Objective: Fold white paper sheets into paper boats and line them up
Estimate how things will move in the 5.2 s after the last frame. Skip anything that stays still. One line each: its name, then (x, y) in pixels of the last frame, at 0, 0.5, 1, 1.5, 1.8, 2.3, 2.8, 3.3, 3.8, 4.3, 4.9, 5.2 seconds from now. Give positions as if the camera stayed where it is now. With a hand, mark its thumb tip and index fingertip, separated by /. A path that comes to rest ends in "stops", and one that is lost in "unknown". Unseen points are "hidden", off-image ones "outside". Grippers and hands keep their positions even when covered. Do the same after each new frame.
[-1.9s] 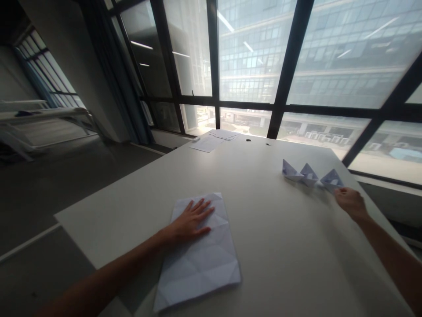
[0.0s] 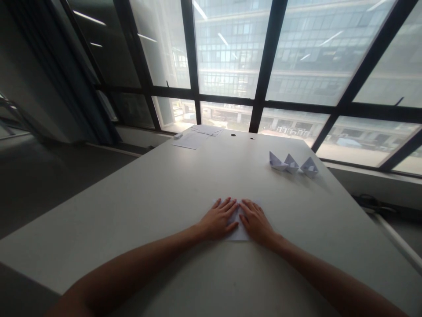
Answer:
creased white paper sheet: (238, 222) (239, 222) (240, 222) (261, 213) (269, 212) (267, 214) (268, 215) (259, 212) (259, 211) (260, 211) (266, 213) (267, 214)
right hand: (243, 214)/(238, 203) (242, 216)/(239, 203) (243, 215)/(241, 201) (262, 209)/(258, 197) (272, 202)/(272, 192) (269, 205)/(265, 203) (266, 209)/(260, 205) stops

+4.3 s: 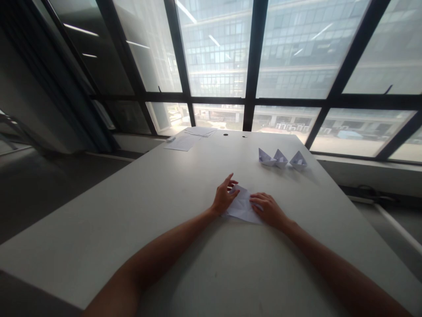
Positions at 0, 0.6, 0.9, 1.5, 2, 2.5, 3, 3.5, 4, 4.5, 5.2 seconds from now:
left hand: (239, 190)/(234, 174) (248, 204)/(253, 199) (248, 207)/(253, 205) (247, 208)/(253, 197) (244, 206)/(252, 198) (244, 209)/(247, 202) (243, 206)/(250, 204) (243, 210)/(254, 199) (244, 210)/(252, 200) (246, 206)/(247, 207) (241, 202)/(249, 197)
right hand: (253, 206)/(248, 203) (253, 205)/(248, 203) (253, 206)/(248, 202) (255, 205)/(249, 200) (255, 205)/(251, 201) (254, 206)/(252, 209) (250, 213)/(246, 215) (252, 210)/(248, 213) (252, 210)/(248, 211) (252, 210)/(249, 212) (251, 215)/(247, 214)

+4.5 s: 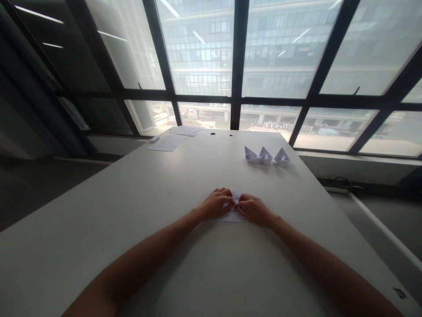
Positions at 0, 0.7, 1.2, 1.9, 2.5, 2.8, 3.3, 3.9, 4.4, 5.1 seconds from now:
creased white paper sheet: (234, 208) (231, 211) (233, 211) (237, 204) (241, 202) (241, 199) (238, 197) (238, 197) (236, 195) (237, 191)
left hand: (232, 205)/(234, 206) (228, 202)/(236, 195) (231, 206)/(236, 196) (233, 201)/(235, 202) (236, 209)/(237, 199) (238, 214)/(239, 197) (231, 195)/(233, 194) (228, 198)/(234, 196) (226, 193)/(225, 185) (226, 193)/(226, 185)
right hand: (238, 209)/(236, 210) (238, 213)/(233, 213) (238, 209)/(235, 211) (247, 196)/(240, 195) (257, 191)/(250, 190) (255, 190)/(251, 189) (247, 197)/(242, 196) (250, 196)/(248, 196) (249, 196)/(249, 189) (250, 194)/(249, 185)

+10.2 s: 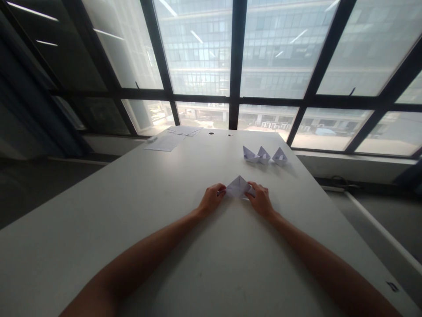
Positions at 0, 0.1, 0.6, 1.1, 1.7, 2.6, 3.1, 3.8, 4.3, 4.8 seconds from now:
creased white paper sheet: (239, 188) (239, 188) (238, 187) (240, 190) (241, 190) (235, 180) stops
left hand: (226, 192)/(227, 190) (226, 192)/(228, 189) (221, 188)/(222, 185) (227, 190)/(226, 194) (231, 195)/(227, 196) (223, 183)/(222, 184) stops
right hand: (248, 193)/(246, 183) (248, 193)/(247, 183) (249, 192)/(248, 183) (249, 191)/(248, 183) (249, 191)/(247, 183) (261, 179)/(254, 178) (254, 188)/(256, 183) (248, 189)/(246, 187) (250, 186)/(249, 189) (257, 182)/(259, 181)

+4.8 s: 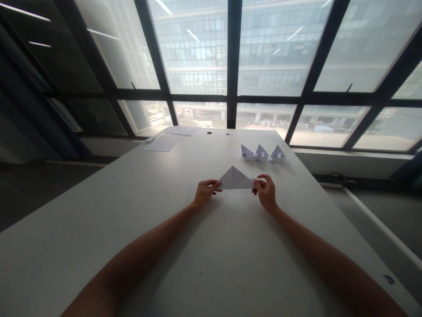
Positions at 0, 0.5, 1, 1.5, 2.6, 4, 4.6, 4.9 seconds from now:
creased white paper sheet: (235, 179) (235, 179) (236, 181) (234, 180) (235, 181) (236, 189) (233, 183) (233, 182)
left hand: (222, 182)/(221, 183) (221, 181)/(221, 182) (224, 184)/(224, 184) (221, 182)/(221, 182) (223, 183)/(222, 183) (227, 193)/(226, 185) (226, 192)/(221, 174) (224, 188)/(220, 173)
right hand: (255, 180)/(257, 179) (252, 182)/(252, 183) (253, 183)/(255, 180) (250, 186)/(250, 180) (250, 186)/(250, 179) (253, 187)/(250, 180) (250, 182)/(251, 179) (249, 183)/(249, 184)

